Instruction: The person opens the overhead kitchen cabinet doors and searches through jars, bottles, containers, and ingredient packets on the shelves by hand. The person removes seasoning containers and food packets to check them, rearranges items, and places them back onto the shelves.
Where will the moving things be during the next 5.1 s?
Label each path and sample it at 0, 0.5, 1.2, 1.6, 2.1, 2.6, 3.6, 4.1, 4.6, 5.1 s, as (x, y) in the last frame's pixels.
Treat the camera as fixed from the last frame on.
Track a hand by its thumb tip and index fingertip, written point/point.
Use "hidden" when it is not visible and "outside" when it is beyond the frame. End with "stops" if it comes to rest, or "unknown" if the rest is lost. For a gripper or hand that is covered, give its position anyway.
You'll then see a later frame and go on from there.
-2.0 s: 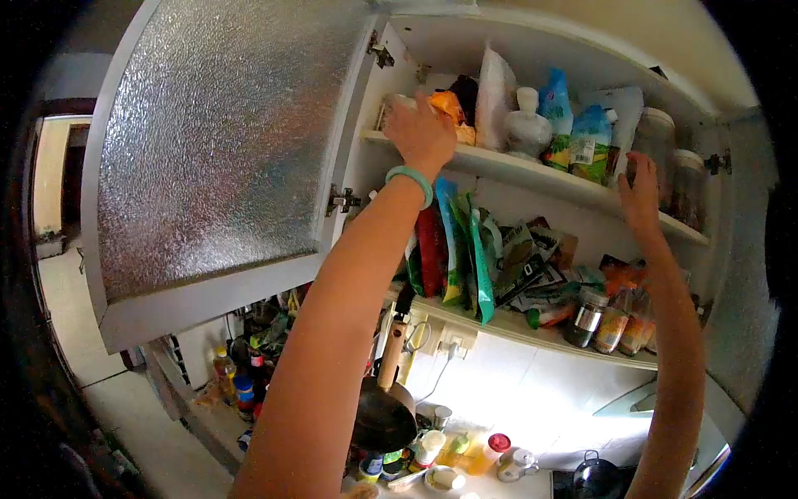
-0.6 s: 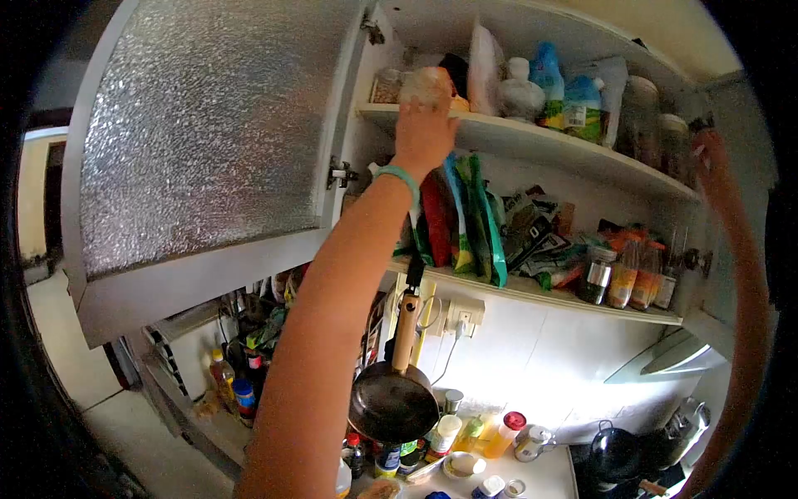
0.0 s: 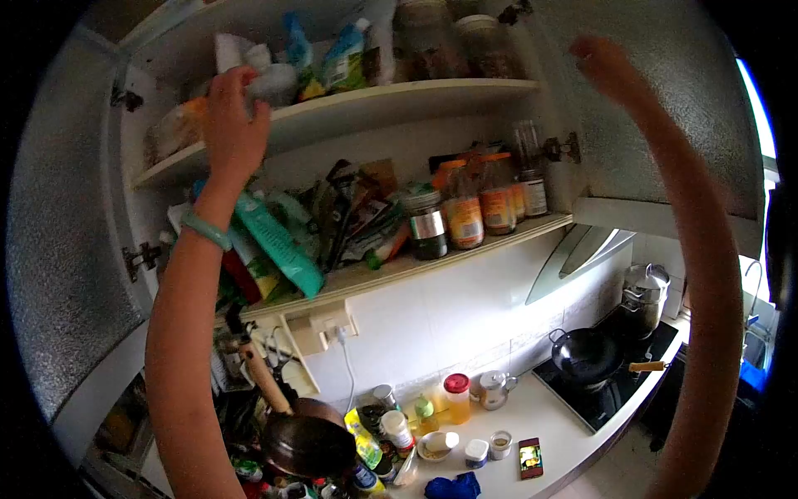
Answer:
wide clear jar with white lid: (486, 50) (486, 46) (481, 45) (483, 43) (480, 41) (485, 36) (502, 5) (489, 31) (484, 42) (491, 42)
left hand: (257, 96)/(251, 74) (474, 67)/(474, 53) (467, 68)/(456, 69) (466, 69)/(455, 65) (464, 69)/(454, 65) (466, 68)/(454, 66) (461, 74)/(457, 66) (459, 70)/(455, 69) (444, 67)/(448, 65) (446, 64)/(445, 62)
right hand: (586, 56)/(580, 46) (495, 65)/(507, 60) (470, 69)/(493, 69) (466, 70)/(513, 42) (469, 63)/(512, 31) (472, 60)/(518, 35) (489, 20)/outside (476, 45)/(515, 8) (471, 53)/(510, 28) (469, 65)/(467, 53)

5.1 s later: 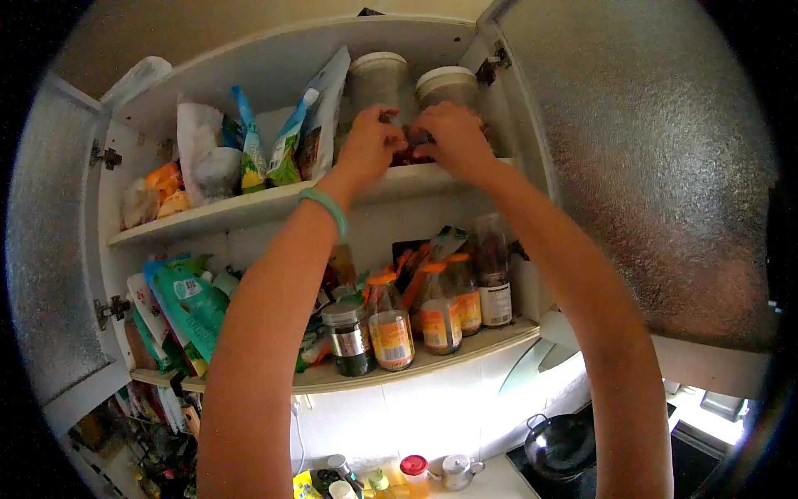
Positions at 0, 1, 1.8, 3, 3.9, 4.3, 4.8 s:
dark red seasoning packet: (407, 141) (396, 145) (426, 109) (339, 308) (294, 323) (372, 116) (366, 131)
left hand: (396, 144)/(396, 142) (379, 146)/(396, 131) (376, 140)/(387, 132) (314, 348)/(302, 321) (284, 363)/(256, 330) (262, 402)/(234, 349) (220, 440)/(186, 385)
right hand: (422, 145)/(419, 130) (418, 139)/(403, 130) (451, 71)/(441, 51) (408, 263)/(395, 265) (316, 356)/(321, 353) (380, 132)/(405, 145) (370, 141)/(390, 146)

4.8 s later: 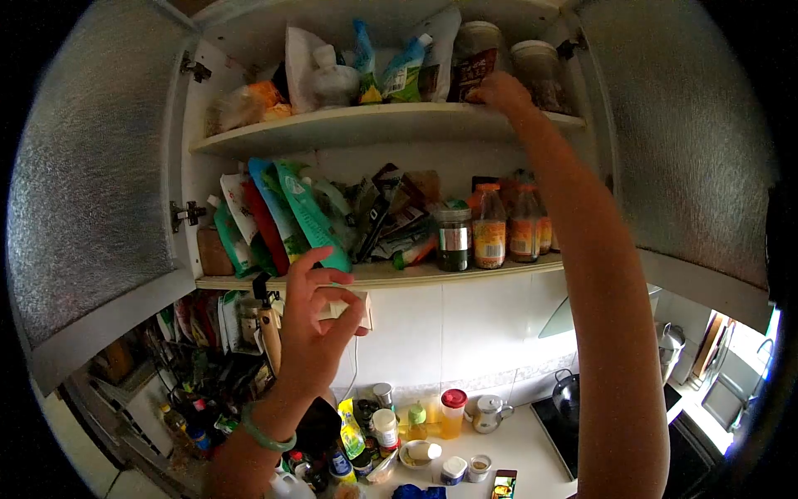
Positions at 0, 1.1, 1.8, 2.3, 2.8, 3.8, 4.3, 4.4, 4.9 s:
slim clear spice jar with white label: (564, 200) (564, 200) (569, 202) (564, 202) (567, 202) (571, 193) (617, 283) (605, 323) (584, 382)
left hand: (362, 304)/(329, 250) (412, 313)/(396, 271) (533, 259)/(555, 243) (509, 252)/(540, 241) (518, 253)/(526, 246) (532, 199)/(530, 181) (543, 205)/(536, 191) (542, 210)/(539, 187) (555, 204)/(554, 191)
right hand: (479, 84)/(493, 92) (502, 90)/(507, 74) (565, 229)/(586, 194) (552, 220)/(581, 188) (557, 221)/(581, 189) (556, 201)/(584, 176) (602, 304)/(635, 264) (594, 345)/(618, 305) (580, 399)/(595, 366)

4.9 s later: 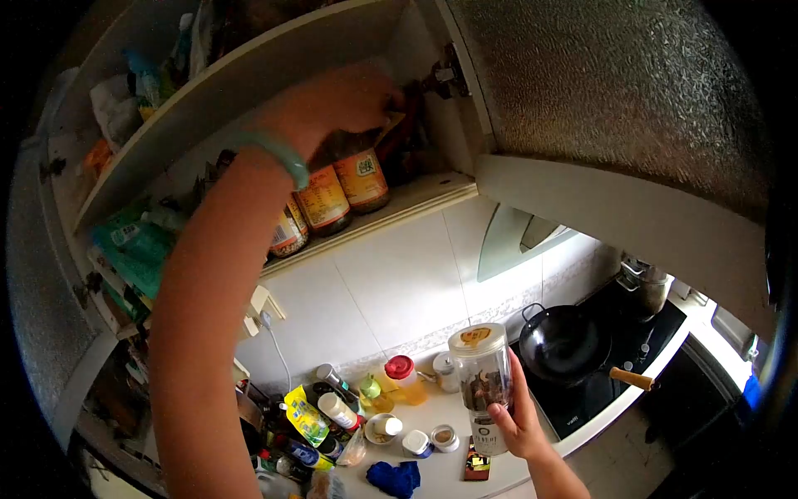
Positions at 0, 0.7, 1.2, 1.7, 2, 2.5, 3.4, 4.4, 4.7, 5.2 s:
slim clear spice jar with white label: (484, 387) (491, 386) (493, 377) (342, 131) (350, 128) (407, 111) (371, 135) stops
small green spout pouch: (120, 298) (120, 298) (120, 298) (120, 298) (120, 298) (120, 298) (113, 290) (116, 284) (120, 267) (124, 269)
white printed food pouch: (108, 270) (108, 270) (108, 270) (108, 270) (108, 270) (108, 270) (108, 267) (125, 269) (123, 265) (121, 256)
red food pouch: (116, 278) (116, 278) (116, 278) (116, 278) (116, 278) (116, 278) (116, 278) (117, 279) (114, 269) (110, 253)
blue and yellow food pouch: (110, 273) (110, 273) (110, 273) (110, 273) (110, 273) (110, 273) (104, 283) (113, 232) stops
large teal-green food pouch: (135, 252) (135, 252) (135, 252) (135, 252) (135, 252) (135, 252) (122, 265) (138, 220) stops
left hand: (386, 125)/(387, 105) (362, 104)/(364, 101) (360, 77)/(378, 74) (191, 139)/(195, 115) (112, 360)/(112, 341) (146, 396)/(142, 387) (134, 297)/(123, 280) (134, 305)/(117, 298) (140, 296)/(129, 282) (146, 291)/(139, 278)
right hand: (488, 405)/(514, 351) (496, 402)/(518, 351) (499, 399)/(523, 340) (365, 176)/(429, 75) (357, 128)/(384, 69) (404, 127)/(426, 94) (132, 308)/(108, 281) (140, 284)/(129, 258) stops

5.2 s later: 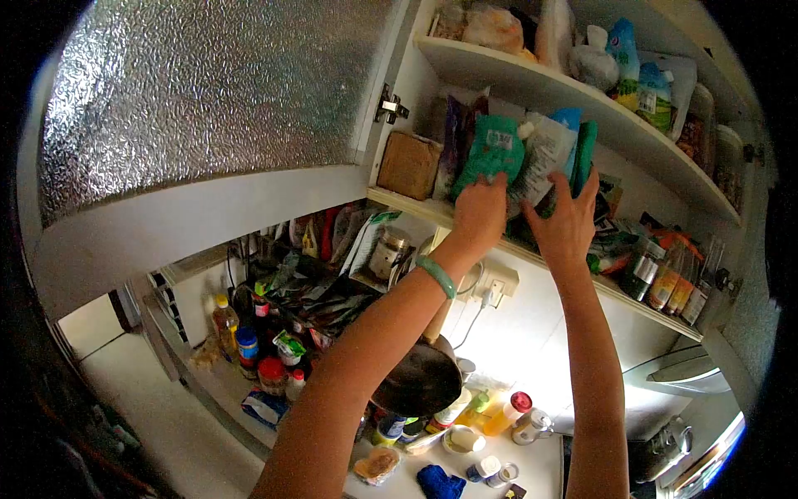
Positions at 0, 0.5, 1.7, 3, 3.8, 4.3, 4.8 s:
small green spout pouch: (491, 155) (466, 140) (460, 142) (462, 156) stops
white printed food pouch: (544, 160) (526, 167) (481, 128) (481, 119) (476, 136) stops
red food pouch: (478, 119) (478, 119) (502, 169) (499, 160) (496, 195) (506, 206) (506, 206)
blue and yellow food pouch: (567, 135) (564, 131) (550, 169) (555, 160) (514, 167) stops
large teal-green food pouch: (585, 157) (581, 157) (562, 169) (563, 164) (547, 170) (546, 190) (546, 190)
frosted glass cabinet door: (212, 112) (212, 112) (212, 112) (212, 112) (212, 112) (212, 112) (249, 33)
left hand: (493, 200)/(495, 180) (457, 187)/(458, 171) (503, 192)/(491, 163) (477, 189)/(474, 176) (500, 212)/(505, 154) (280, 369)/(188, 335) (179, 276)/(167, 226)
right hand: (530, 202)/(555, 175) (530, 204)/(554, 174) (538, 212)/(569, 200) (559, 217)/(574, 197) (521, 227)/(571, 198) (634, 404)/(647, 387) unknown

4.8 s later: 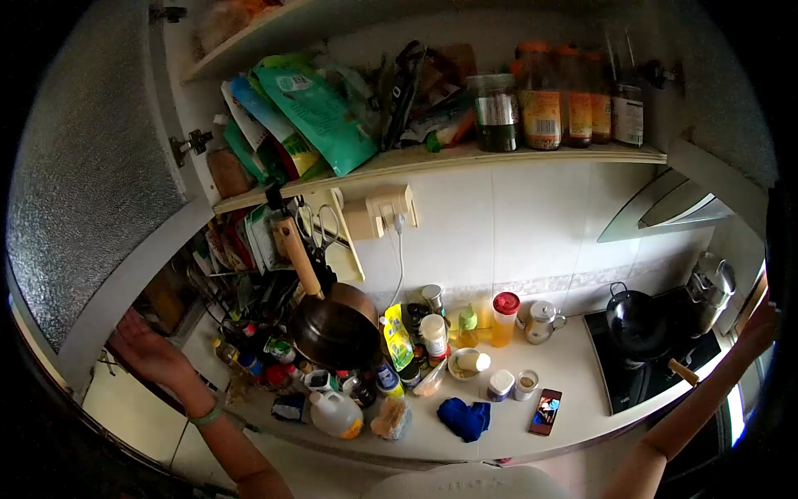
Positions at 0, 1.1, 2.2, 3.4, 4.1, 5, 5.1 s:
small can with white label: (525, 384) (525, 384) (537, 378) (382, 130) (382, 130) (393, 127) (393, 125)
blue container with white lid: (500, 384) (500, 384) (500, 384) (500, 384) (498, 384) (494, 138) (462, 116)
frosted glass cabinet door: (90, 181) (285, 154) (100, 181) (109, 220) (92, 213) (84, 212) (84, 212)
left hand: (115, 336)/(107, 317) (272, 234)/(263, 212) (159, 337)/(119, 328) (164, 336)/(132, 322) (171, 341)/(141, 329) (393, 132)/(374, 78) (396, 135)/(374, 80)

